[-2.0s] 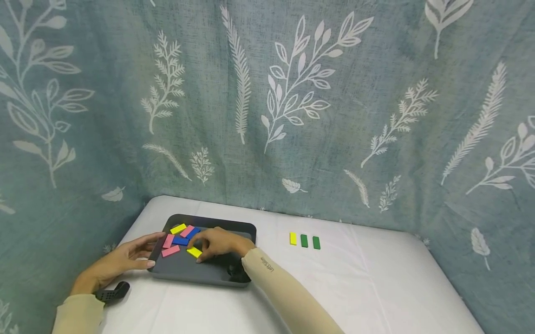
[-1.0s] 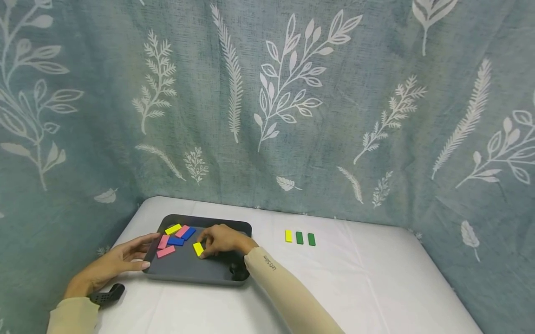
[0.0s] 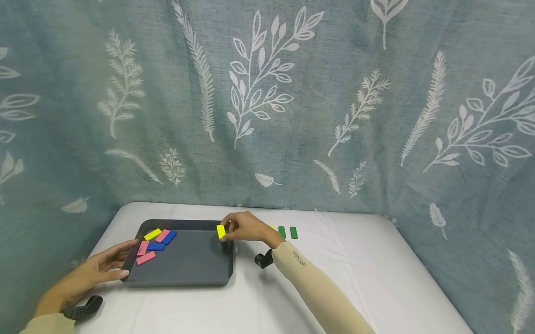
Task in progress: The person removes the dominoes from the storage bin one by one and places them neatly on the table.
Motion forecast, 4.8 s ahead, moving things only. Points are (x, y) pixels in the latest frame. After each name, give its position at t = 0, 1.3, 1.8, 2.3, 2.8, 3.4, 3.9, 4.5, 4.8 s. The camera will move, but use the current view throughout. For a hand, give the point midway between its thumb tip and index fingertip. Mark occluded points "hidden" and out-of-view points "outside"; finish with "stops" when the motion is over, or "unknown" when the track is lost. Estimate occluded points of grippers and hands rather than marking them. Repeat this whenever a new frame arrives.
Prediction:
yellow domino: (221, 231) (290, 229) (305, 232) stops
right hand: (229, 231) (296, 229) (309, 231) (309, 230) (309, 227) (287, 217) (260, 216) (229, 218) (216, 220)

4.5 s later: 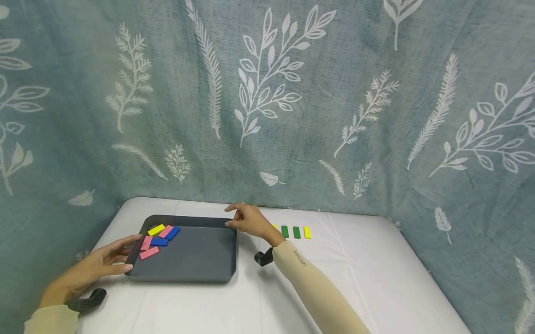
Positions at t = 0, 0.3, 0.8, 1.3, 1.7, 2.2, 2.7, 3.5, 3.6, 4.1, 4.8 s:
blue domino: (173, 233) (173, 233) (173, 233) (173, 233) (173, 233) (172, 232) (175, 233) (188, 227) (191, 225) (208, 221) (243, 219)
right hand: (233, 216) (220, 217) (206, 223) (197, 227) (192, 230) (183, 231) (185, 232) (198, 225) (201, 223) (217, 221) (251, 218)

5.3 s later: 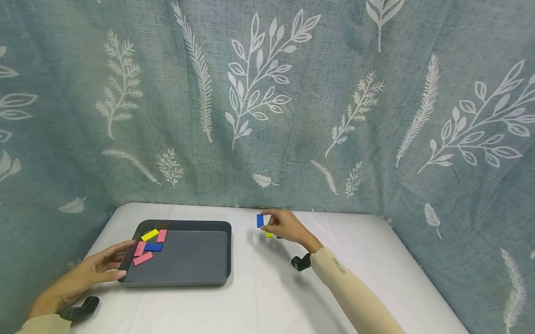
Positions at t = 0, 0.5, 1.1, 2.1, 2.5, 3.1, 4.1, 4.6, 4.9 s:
blue domino: (260, 221) (282, 223) (305, 230) (312, 232) stops
right hand: (267, 219) (289, 222) (310, 228) (319, 230) (318, 230) (307, 220) (259, 211) (228, 213) (209, 217)

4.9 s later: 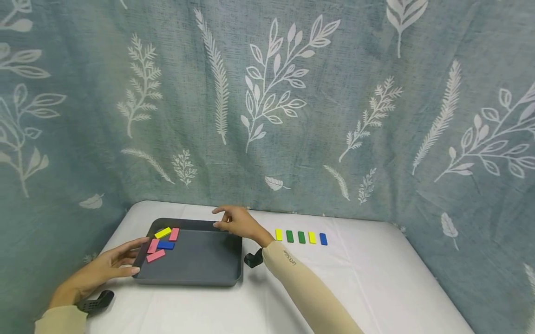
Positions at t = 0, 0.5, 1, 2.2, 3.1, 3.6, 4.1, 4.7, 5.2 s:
pink domino: (174, 235) (174, 235) (174, 235) (172, 237) (170, 239) (175, 238) (179, 238) (183, 237) (198, 230)
right hand: (221, 217) (198, 223) (191, 230) (185, 235) (180, 236) (185, 235) (187, 235) (191, 234) (205, 229)

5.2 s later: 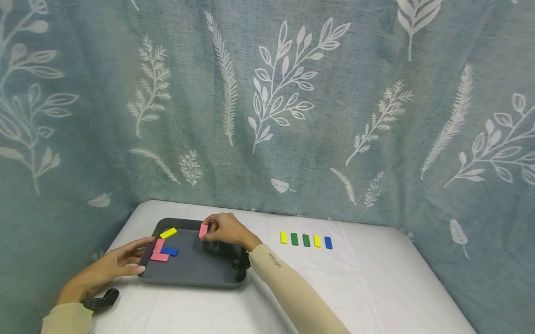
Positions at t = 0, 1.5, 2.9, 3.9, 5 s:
pink domino: (203, 230) (257, 237) (285, 252) stops
right hand: (211, 229) (264, 236) (290, 250) (290, 247) (247, 229)

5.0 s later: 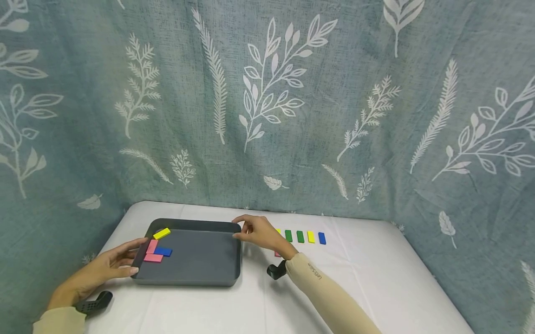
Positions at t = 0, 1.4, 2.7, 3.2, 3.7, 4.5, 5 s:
blue domino: (164, 251) (164, 251) (162, 255) (163, 257) (172, 248) (209, 233) (230, 234)
right hand: (241, 227) (183, 241) (173, 251) (175, 253) (183, 245) (217, 233) (237, 231)

